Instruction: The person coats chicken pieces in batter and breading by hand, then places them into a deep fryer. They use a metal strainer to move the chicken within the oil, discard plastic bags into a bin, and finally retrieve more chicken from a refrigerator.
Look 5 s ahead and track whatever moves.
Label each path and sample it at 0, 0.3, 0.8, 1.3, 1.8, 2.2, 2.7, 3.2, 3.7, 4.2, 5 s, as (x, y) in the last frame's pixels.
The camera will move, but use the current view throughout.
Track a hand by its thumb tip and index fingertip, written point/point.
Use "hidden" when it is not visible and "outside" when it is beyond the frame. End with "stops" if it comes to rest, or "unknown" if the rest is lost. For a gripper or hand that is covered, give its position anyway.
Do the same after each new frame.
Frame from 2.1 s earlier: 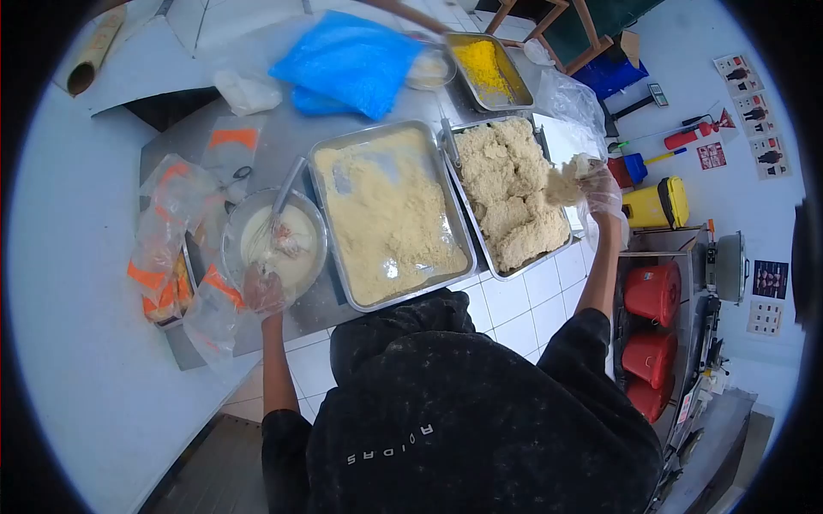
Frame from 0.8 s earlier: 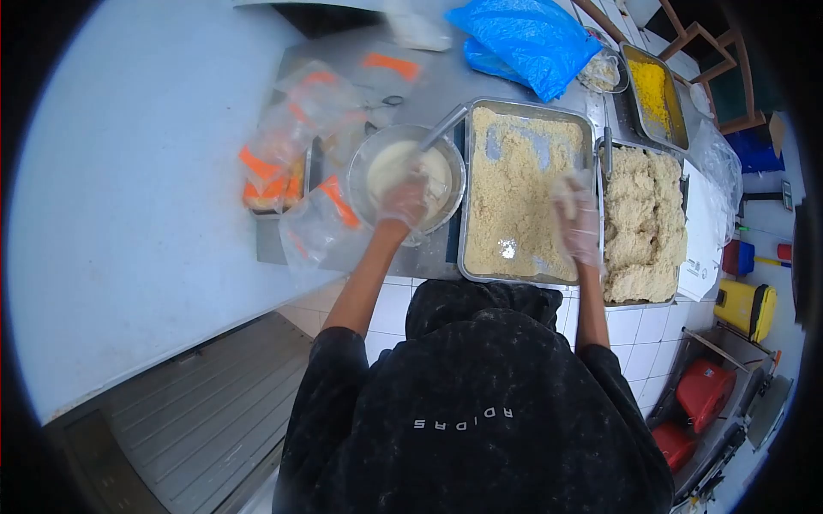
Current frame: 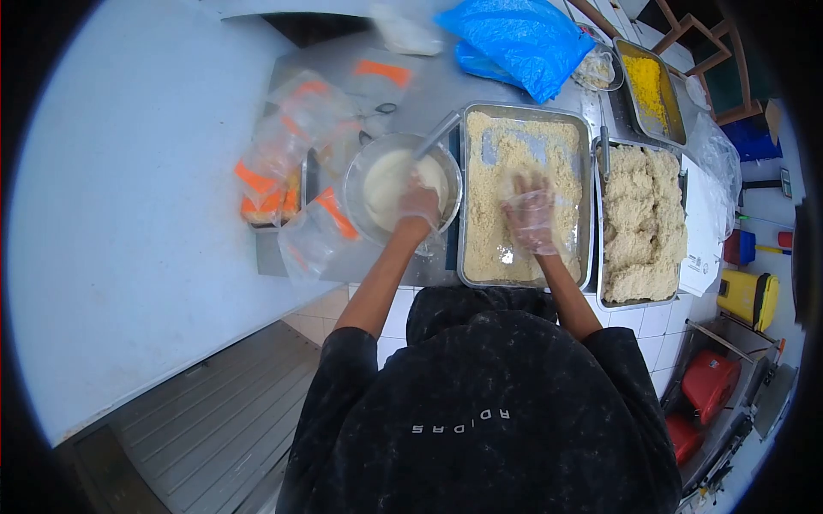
chicken piece: (415, 184) (415, 188) (388, 215) (378, 214) (393, 212) (389, 208) (396, 221) (389, 214) (382, 216) (387, 211) (518, 229)
left hand: (431, 203)/(429, 198) (424, 211)/(429, 206) (394, 226)/(396, 209) (384, 222)/(377, 207) (403, 220)/(392, 217) (398, 218)/(389, 203) (398, 237)/(400, 222) (391, 226)/(391, 203) (385, 223)/(383, 211) (386, 219)/(387, 206) (504, 231)/(504, 215)
right hand: (504, 204)/(521, 175) (497, 211)/(514, 181) (499, 209)/(514, 180) (500, 209)/(514, 181) (471, 238)/(479, 200) (505, 211)/(513, 179) (482, 231)/(488, 198) (501, 216)/(511, 188) (501, 217)/(512, 187) (505, 221)/(511, 190) (587, 183)/(579, 177)

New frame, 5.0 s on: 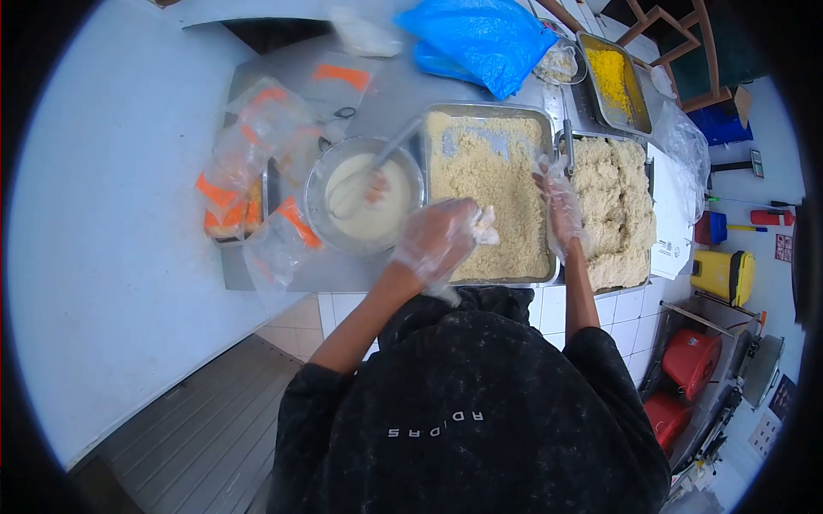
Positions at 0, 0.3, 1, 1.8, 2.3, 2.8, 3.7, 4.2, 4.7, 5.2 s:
chicken piece: (484, 227) (489, 210) (489, 210) (489, 210) (489, 210) (489, 210) (489, 210) (489, 210) (467, 205) (491, 202)
left hand: (468, 232)/(467, 216) (438, 201)/(438, 186) (355, 227)/(340, 212) (357, 227)/(338, 210) (358, 225)/(340, 210) (357, 227)/(340, 212) (359, 228)/(344, 213) (358, 230)/(345, 215) (355, 222)/(343, 212) (358, 224)/(341, 209)
right hand: (552, 178)/(543, 172) (506, 177)/(510, 178) (438, 198)/(448, 184) (527, 227)/(522, 228) (521, 207)/(522, 212) (465, 205)/(482, 180) (438, 176)/(448, 148) (460, 203)/(469, 173) (467, 207)/(445, 183) (499, 209)/(492, 196)

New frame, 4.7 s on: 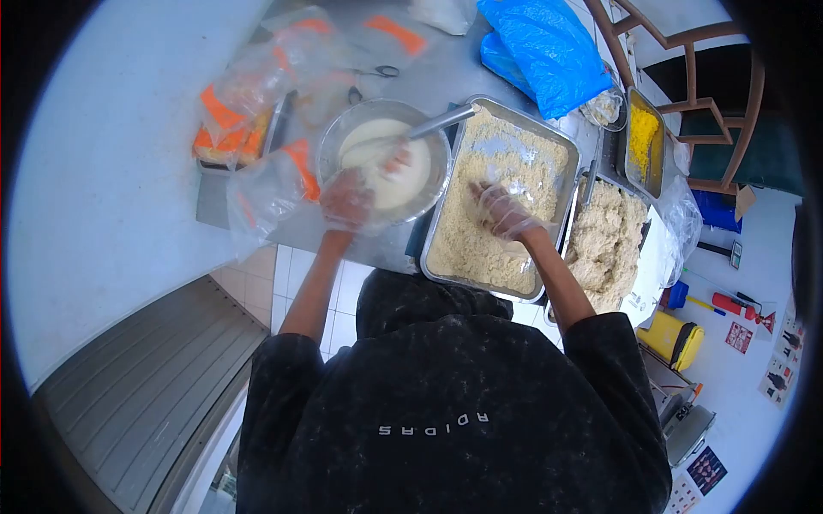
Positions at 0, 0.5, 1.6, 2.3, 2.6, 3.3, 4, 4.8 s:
chicken piece: (482, 206) (505, 212) (486, 219) (477, 229) (472, 231) (509, 151) (503, 143) (533, 200)
right hand: (485, 208)/(473, 180) (516, 221)/(512, 207) (482, 229)/(487, 210) (461, 246)/(478, 215) (461, 247)/(460, 230) (498, 145)/(503, 138) (492, 147)/(495, 136) (537, 190)/(536, 193)

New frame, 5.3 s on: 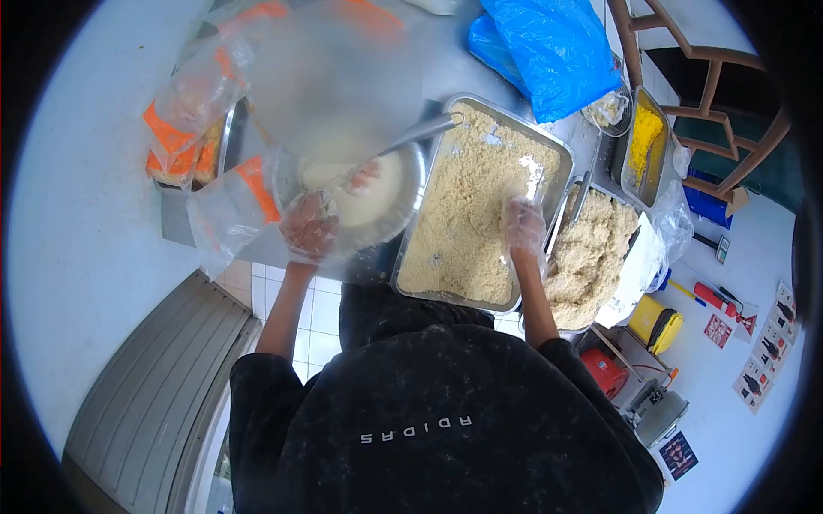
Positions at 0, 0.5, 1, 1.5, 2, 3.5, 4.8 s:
chicken piece: (513, 206) (517, 184) (509, 176) (501, 160) (515, 151) (624, 342) hidden
left hand: (334, 215)/(323, 196) (332, 219)/(324, 199) (330, 214)/(326, 204) (335, 222)/(326, 202) (334, 224)/(324, 205) (331, 216)/(322, 192) (369, 195)/(367, 177)
right hand: (514, 200)/(517, 201) (509, 181)/(517, 167) (487, 178)/(512, 158) (479, 148)/(500, 128) (520, 137)/(525, 133) (628, 348)/(639, 340) (540, 270)/(555, 262)

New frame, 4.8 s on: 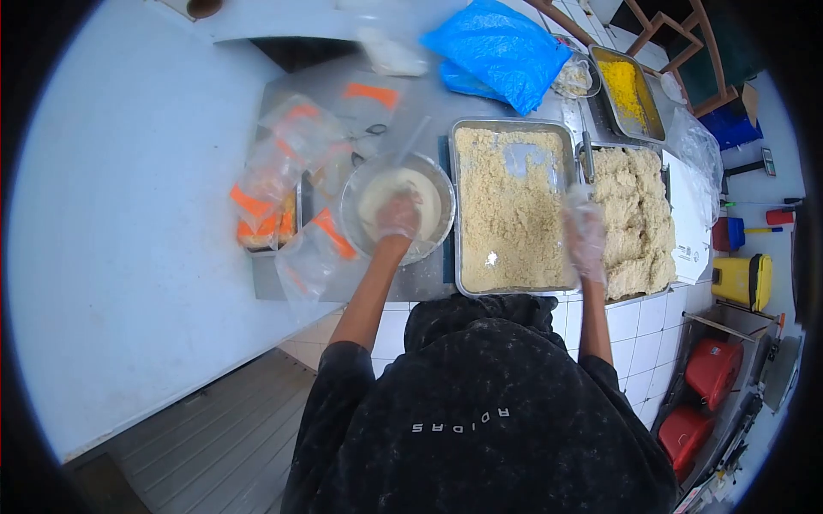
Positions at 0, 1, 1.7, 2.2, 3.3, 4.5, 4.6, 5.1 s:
chicken piece: (409, 198) (412, 203) (413, 217) (404, 218) (398, 210) (377, 227) stops
left hand: (413, 210)/(408, 199) (407, 209)/(407, 188) (406, 239)/(405, 232) (399, 218)/(401, 208) (398, 218)/(395, 198) (384, 236)/(376, 225) (380, 236)/(371, 224) (368, 221)/(352, 217)

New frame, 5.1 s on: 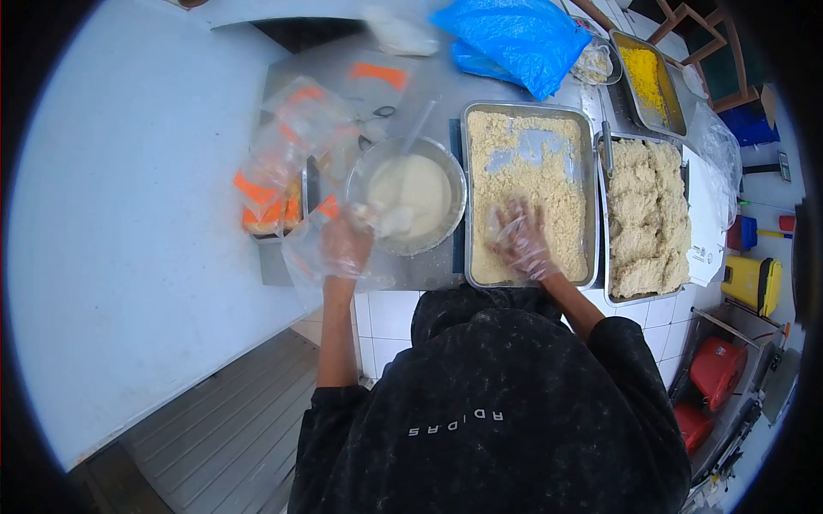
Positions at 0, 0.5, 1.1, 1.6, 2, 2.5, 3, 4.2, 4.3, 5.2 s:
chicken piece: (382, 220) (354, 218) (359, 218) (517, 231) (528, 227) (528, 227) (528, 227) hidden hidden hidden
left hand: (374, 214)/(357, 209) (349, 226)/(338, 214) (358, 228)/(344, 216) (512, 237)/(509, 219) (472, 204)/(470, 185) (397, 231)/(387, 209) (398, 234)/(389, 214) stops
right hand: (493, 243)/(499, 207) (516, 210)/(530, 179) (513, 205)/(519, 177) (592, 196)/(594, 187) (537, 186)/(539, 181) (496, 189)/(509, 188) (483, 190)/(485, 183) (564, 251)/(564, 245) (551, 259)/(551, 254) (494, 181)/(509, 155)

